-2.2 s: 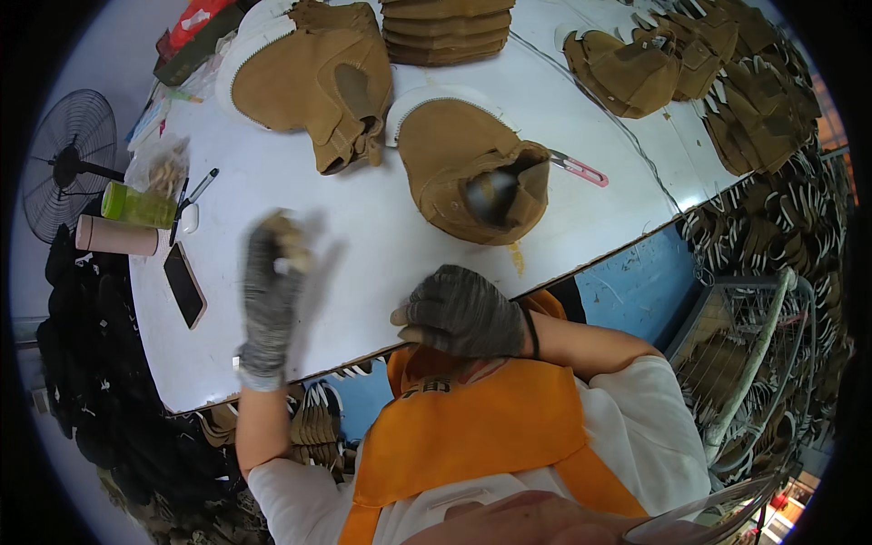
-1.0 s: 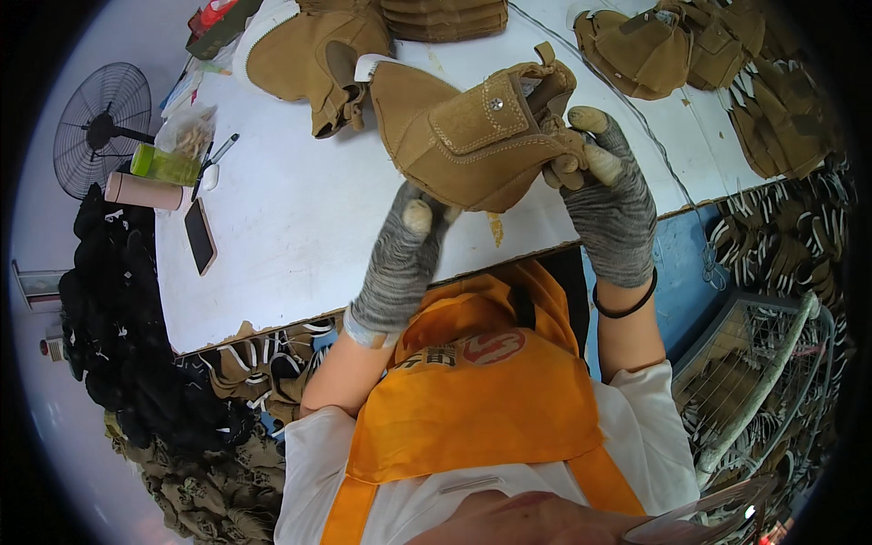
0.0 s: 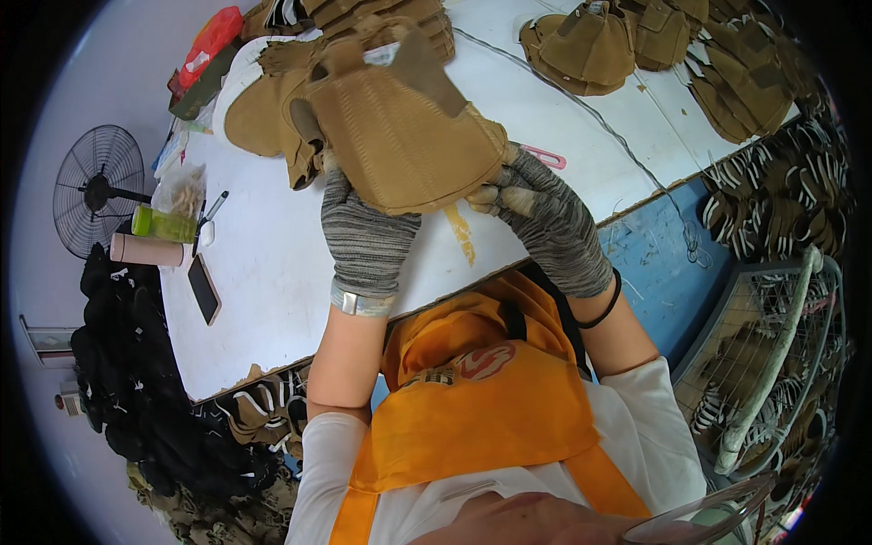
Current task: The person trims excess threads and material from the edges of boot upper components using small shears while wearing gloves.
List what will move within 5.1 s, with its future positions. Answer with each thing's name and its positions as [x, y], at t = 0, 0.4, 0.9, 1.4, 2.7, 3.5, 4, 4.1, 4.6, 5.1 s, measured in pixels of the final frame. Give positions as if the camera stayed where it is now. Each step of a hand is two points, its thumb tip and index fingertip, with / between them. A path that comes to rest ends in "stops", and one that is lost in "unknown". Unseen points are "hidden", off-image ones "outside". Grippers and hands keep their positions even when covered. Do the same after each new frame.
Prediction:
brown boot upper with white toe edge: [405, 129] [402, 137] [411, 142] [394, 133] [488, 145] [565, 128] [436, 172] stops
brown boot upper with white toe edge: [263, 109] [263, 109] [263, 109] [263, 109] [263, 109] [263, 109] [263, 109] [263, 109] [260, 129] [269, 129]
left hand: [369, 163]/[380, 129] [333, 146]/[368, 130] [333, 174]/[353, 191] [332, 158]/[371, 136] [458, 200]/[434, 136] [512, 277]/[533, 251] [332, 198]/[273, 181] [310, 188]/[268, 167] [271, 186]/[245, 169] [286, 193]/[271, 172]
right hand: [513, 185]/[482, 159] [487, 191]/[476, 183] [483, 177]/[472, 162] [438, 177]/[459, 130] [514, 188]/[510, 164] [578, 165]/[523, 132] [481, 205]/[483, 163] [481, 183]/[485, 143] [324, 88]/[311, 72] [285, 88]/[307, 87]

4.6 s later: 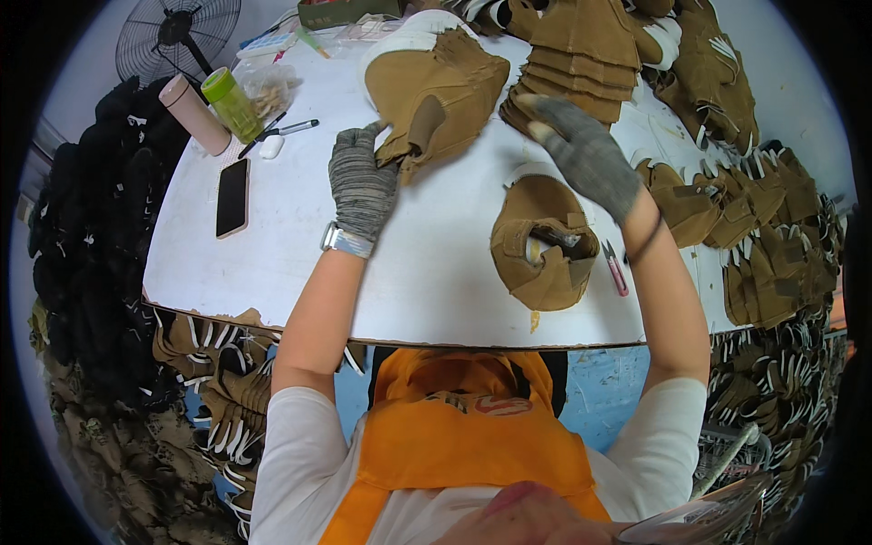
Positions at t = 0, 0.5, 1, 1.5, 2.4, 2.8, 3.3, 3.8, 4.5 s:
brown boot upper with white toe edge: [425, 98] [420, 102] [341, 103] [596, 121] [681, 243] [702, 233] [689, 224] [697, 262] [680, 235]
left hand: [392, 154]/[383, 121] [393, 169]/[390, 139] [297, 162]/[287, 132] [521, 211]/[516, 138] [658, 279]/[688, 257] [668, 276]/[726, 250] [687, 346]/[710, 310] [706, 240]/[704, 244] [700, 309]/[702, 268]
right hand: [538, 127]/[528, 102] [468, 83]/[475, 94] [463, 79]/[478, 63] [568, 264]/[680, 172] [729, 294]/[705, 277] [699, 343]/[711, 325] [691, 319]/[710, 295] [731, 329]/[742, 302] [692, 322]/[698, 291]

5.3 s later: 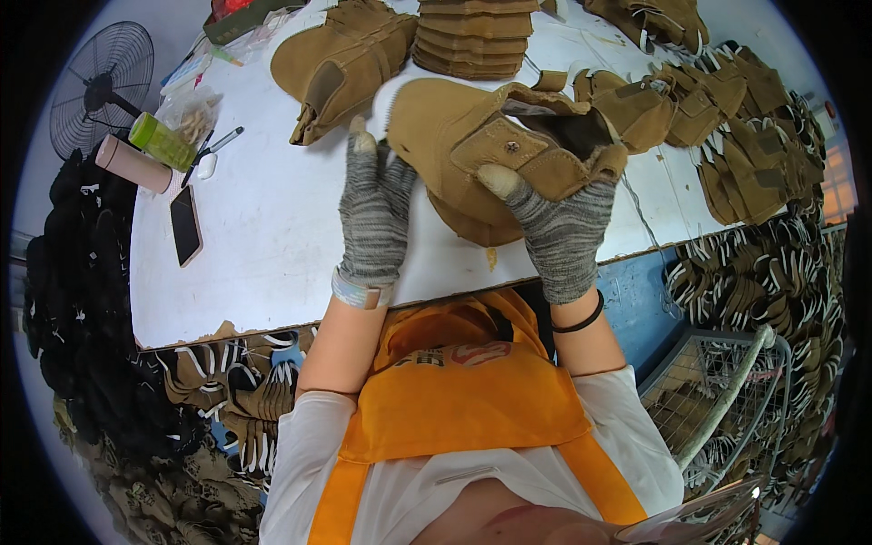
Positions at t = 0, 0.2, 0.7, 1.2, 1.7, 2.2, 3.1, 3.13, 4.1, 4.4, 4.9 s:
brown boot upper with white toe edge: [497, 143] [470, 164] [487, 169] [433, 196] [365, 217] [377, 221] stops
brown boot upper with white toe edge: [334, 71] [334, 71] [334, 71] [334, 71] [334, 71] [327, 68] [231, 114] [215, 118] [419, 26] [432, 44] [424, 61]
left hand: [374, 139]/[387, 118] [425, 137]/[427, 115] [423, 113]/[467, 124] [388, 163]/[410, 162] [317, 181]/[316, 164] [338, 146]/[302, 104] [207, 156]/[215, 149] [191, 162]/[206, 152] [350, 89]/[359, 91] [381, 105]/[374, 98] [379, 126]/[373, 110]
right hand: [487, 180]/[562, 122] [459, 232]/[548, 147] [505, 227]/[532, 145] [452, 285]/[468, 170] [400, 99]/[399, 69] [392, 56]/[385, 36] [374, 46]/[392, 54] [376, 48]/[394, 55] [542, 69]/[537, 27] [540, 88]/[536, 48] [521, 111]/[523, 57]

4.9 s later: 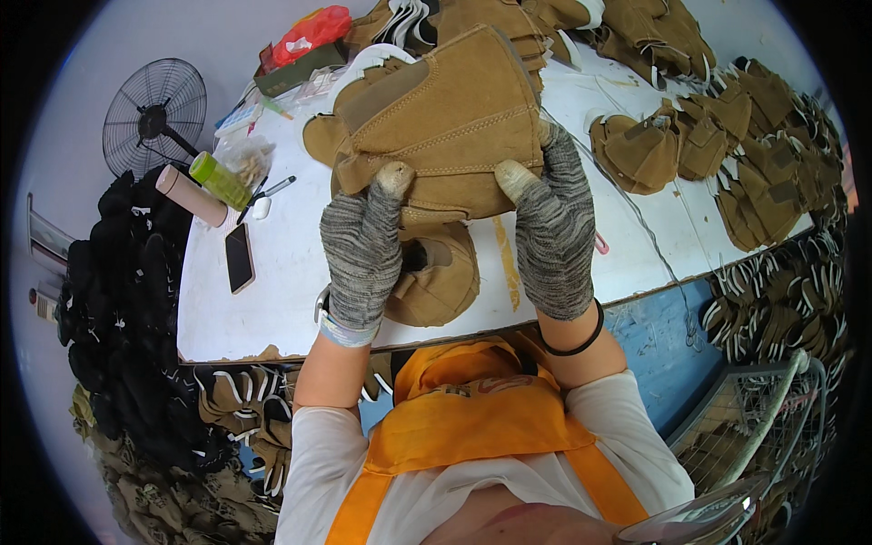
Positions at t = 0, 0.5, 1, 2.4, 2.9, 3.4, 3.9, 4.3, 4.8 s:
brown boot upper with white toe edge: [440, 129] [482, 161] [567, 136] [552, 172] [547, 181] [544, 177] [527, 177] stops
pink thread snips: [601, 243] hidden hidden hidden hidden hidden [614, 203] [562, 255] [563, 256]
left hand: [407, 184]/[403, 171] [419, 168]/[413, 141] [526, 233]/[538, 202] [542, 216]/[540, 201] [537, 222]/[526, 189] [523, 220]/[518, 191] [512, 214]/[517, 194] [513, 212]/[523, 197] [511, 207]/[517, 194]
right hand: [507, 167]/[512, 121] [561, 147]/[524, 145] [613, 191]/[563, 179] [575, 232]/[587, 224] [577, 239]/[590, 229] [588, 219]/[603, 204] [609, 212]/[606, 209] [567, 252]/[559, 235] [575, 247]/[569, 230]

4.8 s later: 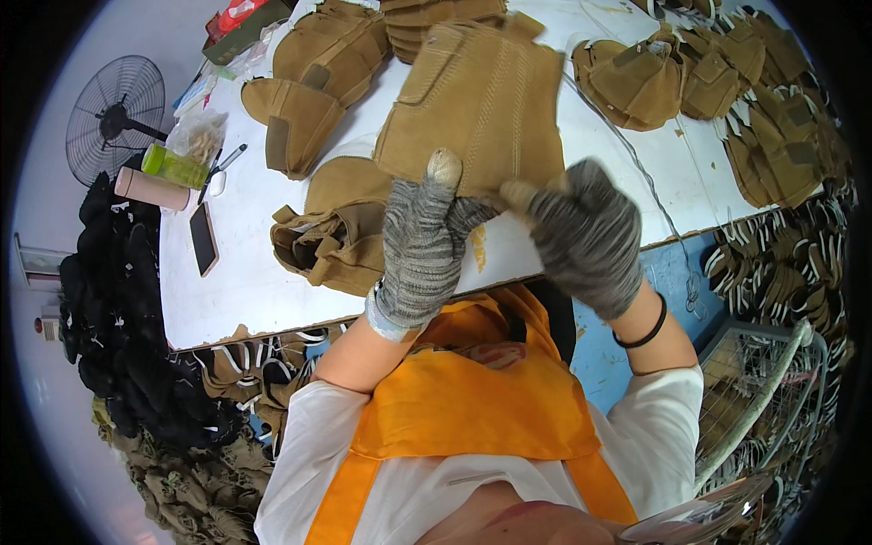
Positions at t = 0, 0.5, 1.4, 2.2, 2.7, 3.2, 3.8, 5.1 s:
pink thread snips: [525, 215] [595, 175] [553, 215] [595, 164] [629, 151] [673, 181] [544, 260] [618, 159]
left hand: [441, 159]/[460, 138] [436, 163]/[448, 142] [452, 180]/[457, 151] [454, 172]/[453, 140] [473, 171]/[476, 146] [498, 186]/[474, 144] [458, 172]/[459, 144] [459, 177]/[448, 145]
right hand: [540, 203]/[530, 181] [604, 172]/[608, 132] [509, 198]/[509, 177] [551, 161]/[549, 139] [611, 163]/[573, 135] [651, 163]/[622, 148] [507, 242]/[503, 201] [623, 199]/[588, 153]

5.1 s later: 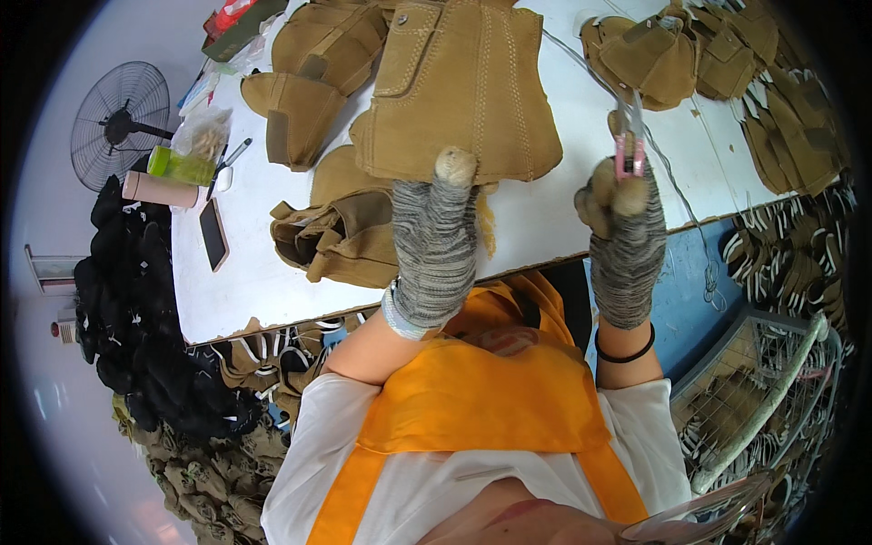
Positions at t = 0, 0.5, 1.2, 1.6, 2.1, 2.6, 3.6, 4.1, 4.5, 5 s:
brown boot upper with white toe edge: [459, 93] [464, 96] [471, 101] [473, 103] [481, 104] [479, 91] [542, 123] [530, 126] [537, 155] [544, 165]
pink thread snips: [629, 140] [551, 173] [538, 172] [536, 174] [535, 178] [612, 182] hidden hidden [689, 201] [656, 193]
left hand: [457, 167]/[446, 131] [478, 171]/[468, 140] [465, 172]/[464, 132] [461, 180]/[469, 137] [463, 178]/[471, 138] [453, 155]/[475, 142] [519, 194]/[514, 138] [468, 157]/[494, 126] [488, 161]/[505, 133] [541, 180]/[462, 101]
right hand: [636, 185]/[598, 135] [549, 192]/[563, 127] [542, 198]/[549, 145] [547, 198]/[549, 151] [545, 202]/[546, 151] [603, 200]/[600, 173] [553, 184]/[566, 146] [613, 159]/[593, 157] [641, 181]/[668, 146] [610, 169]/[612, 173]

